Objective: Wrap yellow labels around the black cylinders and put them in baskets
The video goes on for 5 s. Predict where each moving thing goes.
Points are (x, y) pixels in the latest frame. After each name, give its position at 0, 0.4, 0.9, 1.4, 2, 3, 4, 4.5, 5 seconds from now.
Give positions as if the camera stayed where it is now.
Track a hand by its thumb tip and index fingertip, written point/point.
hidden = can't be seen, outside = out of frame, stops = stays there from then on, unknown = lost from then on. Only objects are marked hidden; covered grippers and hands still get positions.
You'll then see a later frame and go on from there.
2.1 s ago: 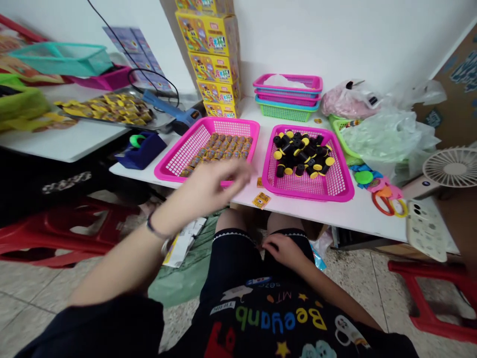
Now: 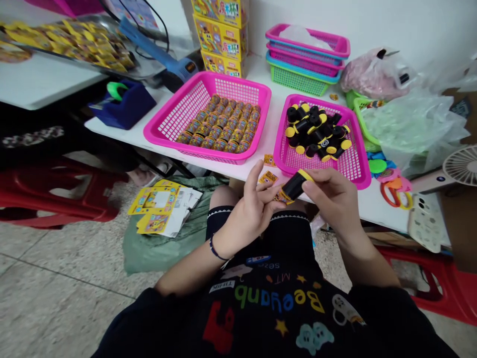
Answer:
black cylinder with yellow cap: (296, 185) (296, 195) (286, 202) (282, 198) (276, 212) (285, 196) hidden hidden hidden
yellow printed label: (282, 195) (279, 203) (278, 206) (279, 202) (271, 217) (280, 202) hidden hidden hidden
left hand: (286, 206)/(272, 163) (287, 207)/(256, 156) (294, 216)/(257, 164) (296, 211)/(278, 160) (298, 231)/(303, 188) (298, 206)/(289, 186) unknown
right hand: (302, 184)/(303, 181) (298, 203)/(301, 197) (296, 208)/(293, 197) (273, 209)/(279, 184) (273, 226)/(273, 213) (284, 205)/(286, 194) (339, 164)/(333, 163) (340, 153)/(338, 142) (343, 152)/(336, 148)

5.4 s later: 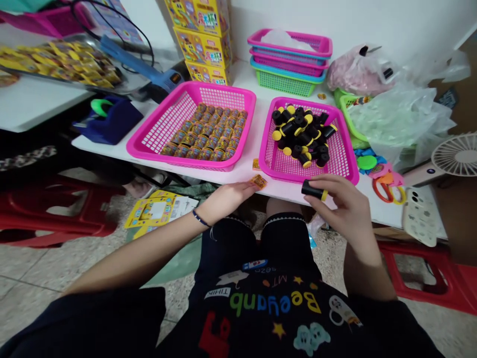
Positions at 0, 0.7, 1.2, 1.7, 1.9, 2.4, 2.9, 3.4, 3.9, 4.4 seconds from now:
black cylinder with yellow cap: (314, 190) (306, 204) (307, 200) (290, 206) (286, 210) (278, 210) (275, 196) (270, 195) (268, 209) (270, 207)
yellow printed label: (258, 182) (267, 214) (276, 212) (271, 212) (269, 216) (269, 215) (270, 202) hidden hidden hidden
left hand: (246, 192)/(260, 190) (271, 216)/(258, 210) (274, 220)/(273, 192) (266, 216)/(264, 194) (278, 228)/(264, 188) (279, 222)/(261, 178) (285, 209)/(259, 169) (292, 206)/(267, 162) (289, 229)/(292, 178) (288, 212)/(277, 170)
right hand: (308, 194)/(308, 184) (297, 212)/(304, 195) (309, 202)/(308, 184) (291, 211)/(294, 197) (284, 219)/(287, 210) (285, 218)/(285, 208) (273, 210)/(274, 194) (266, 209)/(265, 199) (263, 222)/(265, 212) (269, 217)/(267, 212)

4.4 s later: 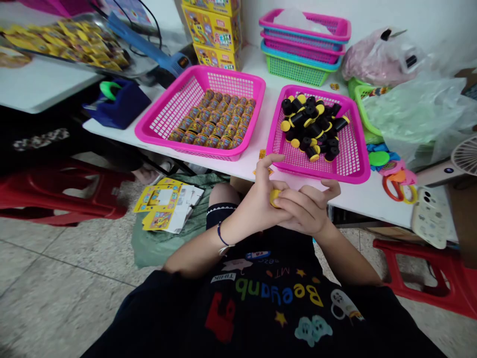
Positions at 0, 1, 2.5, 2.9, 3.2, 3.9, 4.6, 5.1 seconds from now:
black cylinder with yellow cap: hidden hidden hidden (309, 154) (333, 155) (308, 219) (308, 198) (300, 199)
yellow printed label: hidden hidden hidden hidden hidden (261, 175) (270, 199) (278, 202)
left hand: (294, 204)/(286, 160) (285, 213)/(291, 171) (268, 166)/(263, 163) (253, 188)/(264, 182) (258, 182)/(267, 177) (251, 177)/(259, 175) (279, 196)/(275, 194) (276, 203)/(286, 187)
right hand: (275, 208)/(272, 203) (287, 195)/(281, 195) (320, 154)/(320, 153) (311, 158)/(307, 154) (327, 164)/(318, 153) (304, 222)/(293, 215) (308, 210)/(310, 191) (302, 209)/(305, 187)

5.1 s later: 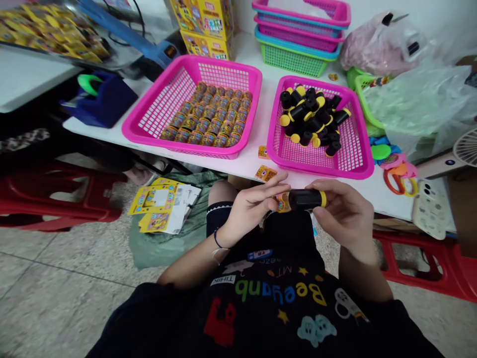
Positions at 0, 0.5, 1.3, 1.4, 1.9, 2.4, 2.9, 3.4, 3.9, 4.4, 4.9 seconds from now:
black cylinder with yellow cap: (307, 199) (298, 198) (283, 199) (284, 200) (287, 205) (281, 197) (282, 195) (285, 204) (286, 202) (292, 213) (282, 184)
yellow printed label: (282, 202) (279, 202) (275, 202) (275, 202) (282, 206) (274, 201) (278, 201) (281, 209) (279, 202) (276, 194) (274, 186)
left hand: (282, 203)/(290, 185) (291, 212)/(291, 193) (294, 211)/(266, 160) (295, 212)/(266, 158) (298, 220)/(276, 171) (295, 212)/(259, 157) (298, 210)/(270, 173) (311, 225)/(300, 188) (302, 212)/(293, 173) (318, 236)/(317, 185) (295, 192)/(287, 184)
right hand: (309, 208)/(312, 187) (302, 208)/(298, 186) (295, 199)/(292, 206) (294, 202)/(292, 204) (295, 210)/(294, 194) (289, 210)/(286, 189) (277, 209)/(282, 185) (278, 217)/(284, 202) (287, 217)/(282, 206) (297, 227)/(285, 224) (291, 205)/(292, 199)

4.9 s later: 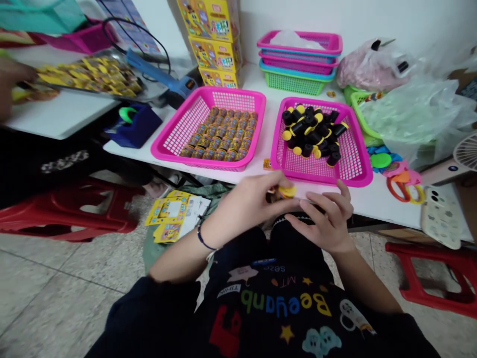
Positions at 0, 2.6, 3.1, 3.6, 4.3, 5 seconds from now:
black cylinder with yellow cap: hidden (354, 211) (295, 222) (293, 218) (301, 193) (298, 214)
yellow printed label: hidden (272, 185) (271, 183) (269, 183) (287, 207) (278, 215)
left hand: (295, 199)/(288, 192) (266, 211)/(276, 203) (265, 196)/(276, 189) (260, 185)/(264, 178) (283, 216)/(278, 188) (277, 215)/(248, 174)
right hand: (294, 213)/(293, 206) (343, 220)/(360, 201) (294, 233)/(295, 217) (290, 227)/(294, 214) (303, 190)/(315, 193) (296, 229)/(313, 219)

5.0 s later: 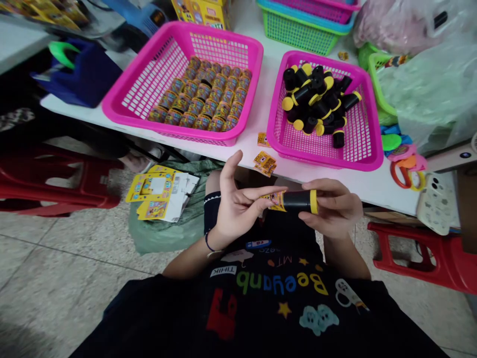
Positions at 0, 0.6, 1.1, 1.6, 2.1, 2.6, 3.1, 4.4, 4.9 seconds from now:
black cylinder with yellow cap: (300, 201) (278, 195) (275, 188) (280, 196) (276, 194) (274, 191) (273, 194) (196, 50) hidden
yellow printed label: (275, 201) (269, 197) (266, 192) (271, 200) (269, 198) (270, 197) hidden (191, 48) hidden
left hand: (273, 201)/(239, 148) (285, 212)/(264, 169) (281, 204)/(260, 166) (284, 211)/(266, 172) (282, 206)/(262, 164) (285, 206)/(266, 155) (290, 205)/(277, 154) (205, 43)/(189, 43) unknown
right hand: (295, 218)/(319, 209) (287, 205)/(292, 200) (285, 193)/(281, 180) (290, 201)/(282, 185) (286, 195)/(273, 183) (271, 205)/(270, 186) (268, 211)/(268, 199) (303, 191)/(299, 182) (342, 141)/(335, 138)

